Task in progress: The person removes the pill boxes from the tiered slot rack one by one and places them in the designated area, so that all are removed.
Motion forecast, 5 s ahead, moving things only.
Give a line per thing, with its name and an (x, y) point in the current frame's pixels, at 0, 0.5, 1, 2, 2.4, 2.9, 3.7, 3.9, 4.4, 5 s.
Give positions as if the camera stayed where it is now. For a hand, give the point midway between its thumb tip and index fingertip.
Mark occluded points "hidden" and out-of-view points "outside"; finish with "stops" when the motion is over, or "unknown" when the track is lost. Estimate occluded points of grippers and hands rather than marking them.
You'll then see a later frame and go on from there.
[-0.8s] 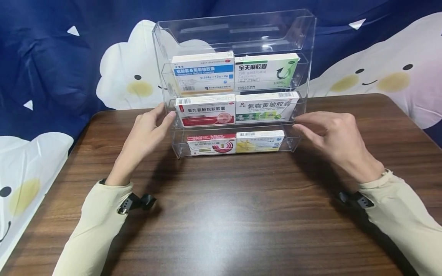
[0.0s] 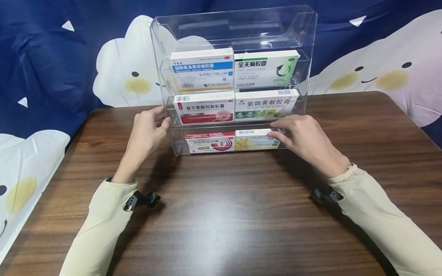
yellow and white pill box: (258, 140) (259, 140) (259, 140) (267, 130) (269, 127) (265, 129) (259, 162) stops
right hand: (274, 130) (277, 133) (278, 133) (288, 123) (294, 120) (291, 124) (283, 155) (281, 157) (285, 159) (273, 169)

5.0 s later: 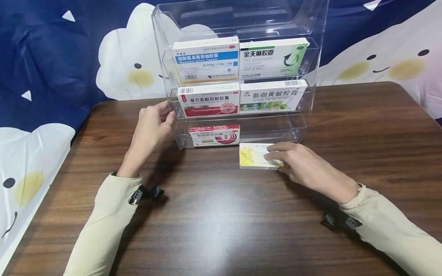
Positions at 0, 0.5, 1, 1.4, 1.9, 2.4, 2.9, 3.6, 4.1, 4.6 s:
right hand: (279, 163) (280, 160) (270, 150) (250, 133) (241, 130) (242, 127) (243, 124) (243, 123) (244, 123) (243, 127)

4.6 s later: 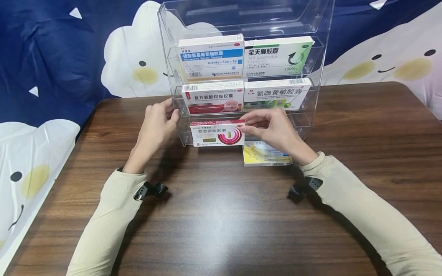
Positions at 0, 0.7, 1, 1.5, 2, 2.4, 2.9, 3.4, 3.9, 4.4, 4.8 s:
white pill box with pink rings: (218, 133) (216, 143) (215, 146) (215, 151) (216, 152) stops
right hand: (247, 125) (243, 132) (241, 136) (241, 142) (240, 143) (240, 143) (236, 147) (218, 164) (220, 165) stops

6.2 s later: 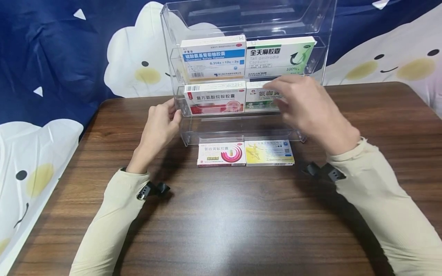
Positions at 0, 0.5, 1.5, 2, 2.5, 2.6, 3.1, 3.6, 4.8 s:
white pill box with green picture strip: (275, 96) (277, 95) (285, 80) (293, 75) (287, 113) (285, 121) (284, 145) (285, 170) (280, 179)
right hand: (276, 96) (307, 81) (315, 72) (331, 71) (319, 99) (316, 106) (310, 132) (308, 157) (305, 164)

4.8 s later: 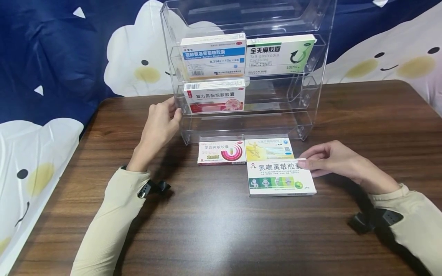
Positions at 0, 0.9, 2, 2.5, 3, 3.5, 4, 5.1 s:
red and white pill box: (215, 96) (215, 96) (215, 96) (214, 96) (216, 90) (225, 84) (231, 96) (225, 142)
right hand: (305, 162) (283, 108) (246, 94) (244, 92) (249, 85) (259, 81) (266, 91) (257, 133)

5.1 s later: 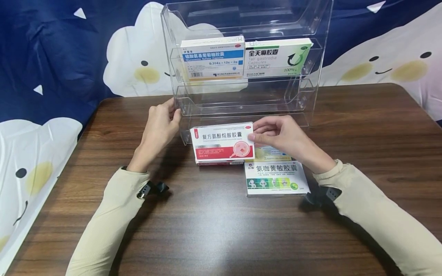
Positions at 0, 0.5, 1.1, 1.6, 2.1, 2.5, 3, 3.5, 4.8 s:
red and white pill box: (223, 143) (217, 164) (213, 176) (210, 179) (211, 178) (214, 178) (216, 178) stops
right hand: (255, 134) (248, 153) (241, 162) (226, 180) (219, 187) (222, 186) (225, 186) (226, 186) (302, 44)

